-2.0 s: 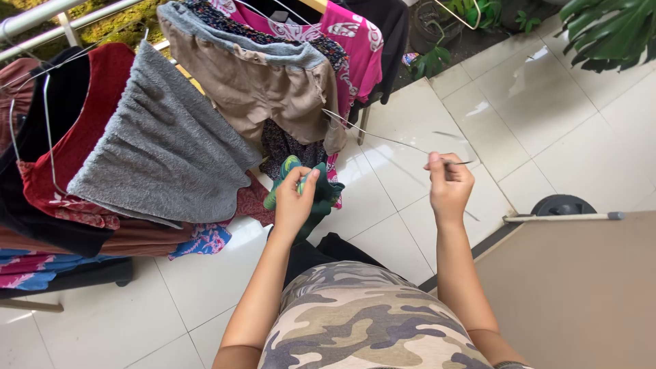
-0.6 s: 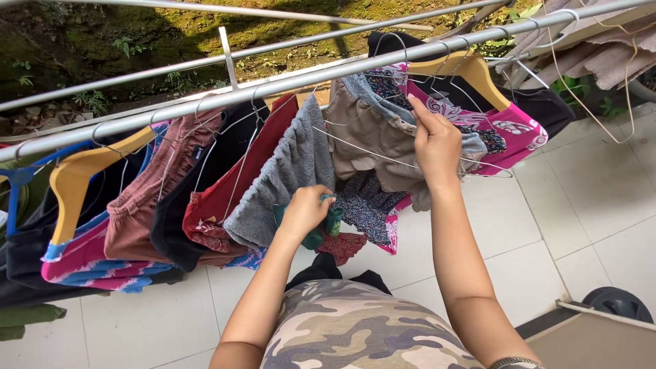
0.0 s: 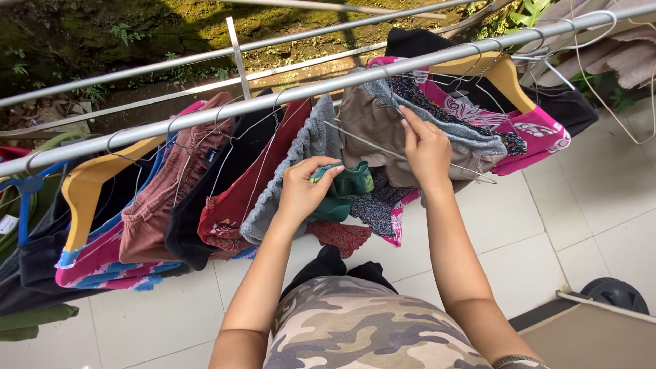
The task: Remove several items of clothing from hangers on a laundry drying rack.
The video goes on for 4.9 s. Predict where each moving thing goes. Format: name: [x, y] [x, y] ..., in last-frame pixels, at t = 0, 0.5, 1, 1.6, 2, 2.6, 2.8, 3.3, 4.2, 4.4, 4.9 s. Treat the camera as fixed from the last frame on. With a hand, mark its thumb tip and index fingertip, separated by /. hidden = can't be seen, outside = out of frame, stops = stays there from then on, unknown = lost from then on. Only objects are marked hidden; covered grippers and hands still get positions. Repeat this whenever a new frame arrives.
green sports jersey: [341, 193] [339, 195] [370, 224] [505, 271] [463, 289] [474, 285] [479, 284] [479, 278] [481, 293] [474, 294] [466, 284]
left hand: [337, 167]/[340, 159] [345, 184]/[349, 177] [353, 223]/[340, 198] [436, 229]/[471, 224] [414, 244]/[414, 240] [445, 248]/[435, 246] [434, 255]/[430, 252] [443, 240]/[427, 247] [435, 280]/[428, 277] [444, 249]/[442, 252] [448, 235]/[447, 238]
right hand: [405, 123]/[401, 110] [367, 190]/[368, 171] [407, 211]/[406, 204] [579, 288]/[635, 297] [508, 320]/[504, 309] [537, 292]/[529, 292] [525, 285]/[520, 282] [535, 290]/[536, 280] [529, 296]/[529, 289] [531, 301]/[533, 298] [524, 307]/[526, 298]

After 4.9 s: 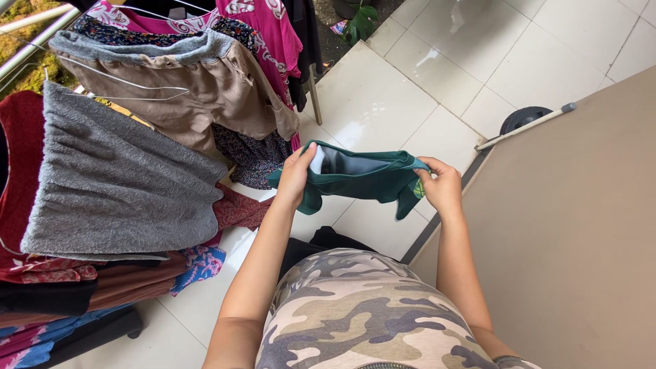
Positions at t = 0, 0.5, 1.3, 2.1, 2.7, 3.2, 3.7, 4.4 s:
green sports jersey: [359, 179] [306, 194] [225, 200] [158, 203] [173, 179] [189, 178] [227, 169] [290, 166]
thin wire hanger: [125, 86] [125, 86] [107, 91] [152, 76] [239, 56] [215, 124] [254, 129] [309, 124]
left hand: [316, 145]/[321, 148] [321, 149]/[326, 151] [193, 175]/[198, 167] [138, 179]/[150, 170] [154, 148]/[166, 143] [171, 147]/[185, 141] [161, 157]/[171, 141] [216, 153]/[220, 144]
right hand: [417, 168]/[413, 159] [329, 192]/[325, 168] [201, 112]/[186, 91] [134, 31]/[125, 33] [309, 9]/[288, 28] [283, 91]/[267, 111] [294, 110]/[295, 128] [373, 100]/[355, 127]

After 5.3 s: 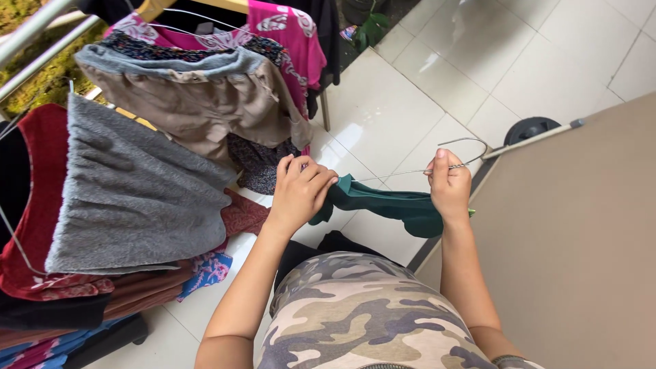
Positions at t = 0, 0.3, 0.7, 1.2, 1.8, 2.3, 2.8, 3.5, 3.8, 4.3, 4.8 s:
green sports jersey: [384, 203] [398, 211] [380, 213] [374, 200] [381, 200] [344, 192] [340, 190] [340, 196] [346, 202] [375, 199] [387, 199]
thin wire hanger: [410, 176] [412, 184] [401, 182] [394, 173] [378, 178] [355, 168] [346, 167] [350, 171] [361, 175] [388, 173] [416, 174]
left hand: [336, 179]/[334, 175] [352, 194]/[344, 192] [337, 191]/[328, 199] [327, 176]/[321, 179] [365, 180]/[370, 177] [334, 167]/[338, 171] [319, 166]/[325, 169] [324, 172]/[329, 172] [348, 175]/[352, 174] [337, 189]/[329, 166] [316, 185]/[314, 183]
right hand: [440, 149]/[424, 172] [438, 159]/[425, 181] [425, 178]/[422, 171] [418, 163]/[413, 166] [386, 173]/[389, 179] [418, 178]/[419, 163] [419, 162]/[417, 164] [437, 160]/[436, 155] [365, 189]/[368, 171] [400, 162]/[409, 187] [439, 159]/[447, 189]

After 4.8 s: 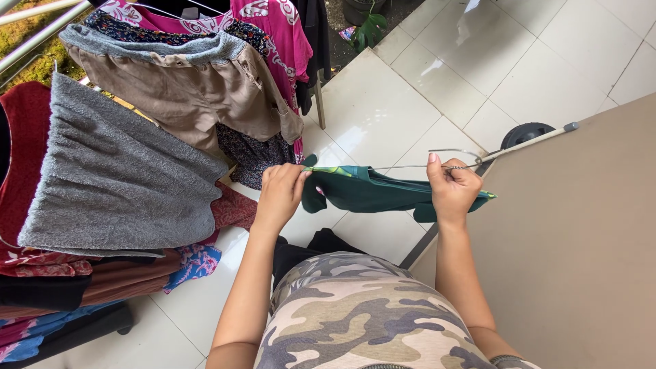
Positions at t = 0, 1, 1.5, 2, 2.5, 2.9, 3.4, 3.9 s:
green sports jersey: [379, 193] [379, 196] [383, 202] [341, 191] [334, 188] [349, 189] [342, 200] [339, 203]
thin wire hanger: [410, 169] [412, 170] [392, 178] [353, 165] [351, 171] [352, 165] [348, 180] [340, 176]
left hand: [309, 175]/[308, 173] [333, 172]/[328, 153] [373, 188]/[373, 172] [346, 159]/[348, 162] [340, 171]/[341, 173] [348, 164]/[350, 167] [345, 179]/[346, 181] [262, 198]/[245, 181]
right hand: [433, 155]/[439, 185] [440, 160]/[440, 193] [404, 168]/[413, 197] [397, 178]/[396, 174] [402, 167]/[403, 165] [405, 161]/[402, 155] [358, 184]/[363, 190] [356, 175]/[378, 185]

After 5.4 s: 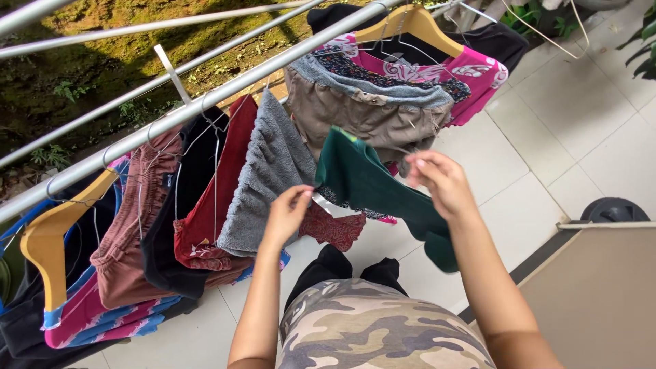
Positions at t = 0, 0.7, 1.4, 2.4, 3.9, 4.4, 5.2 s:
green sports jersey: [374, 190] [297, 172] [273, 152] [287, 180] [276, 188] stops
thin wire hanger: [400, 159] [279, 107] [260, 166] stops
beige shorts with gray waistband: [369, 113] [369, 113] [369, 113] [387, 129] [475, 256] [536, 249] [555, 262]
thin wire hanger: hidden hidden hidden [393, 61] [511, 227] [606, 245] [567, 229]
left hand: [309, 193]/[314, 187] [276, 185]/[289, 176] [240, 196]/[243, 187] [253, 210]/[251, 206] [437, 209]/[419, 187] [441, 229]/[433, 210] [493, 220]/[473, 194]
right hand: [418, 162]/[412, 156] [281, 112]/[284, 81] [290, 141]/[289, 116] [413, 71]/[406, 72] [523, 217]/[527, 242] outside/[650, 266] [590, 216]/[586, 236]

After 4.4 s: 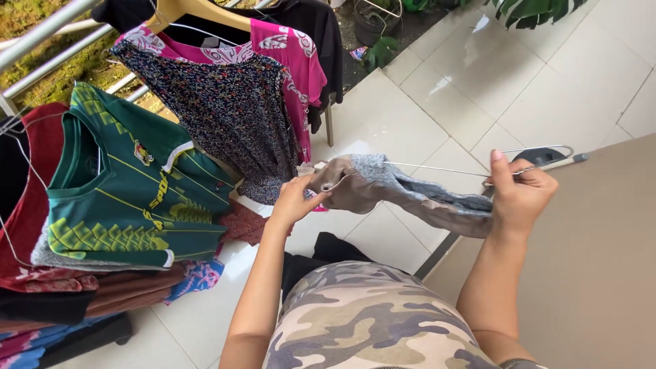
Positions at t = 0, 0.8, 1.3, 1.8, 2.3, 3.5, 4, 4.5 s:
beige shorts with gray waistband: [400, 193] [408, 202] [385, 200] [367, 197] [338, 200] [197, 245] [170, 216] [167, 198]
thin wire hanger: [461, 174] [430, 168] [392, 170] [400, 168] [407, 148] [217, 121] [208, 117] [198, 113]
left hand: [329, 195]/[323, 177] [357, 173]/[331, 151] [327, 161]/[320, 144] [292, 172]/[306, 161] [292, 179]/[301, 168] [191, 223]/[196, 209] [171, 205]/[178, 192] [153, 189]/[162, 176]
right hand: [497, 152]/[499, 186] [446, 150]/[448, 171] [393, 161]/[400, 175] [416, 150]/[417, 167] [459, 129]/[452, 153] [192, 89]/[199, 100] [180, 87]/[190, 92] [218, 146]/[198, 131]

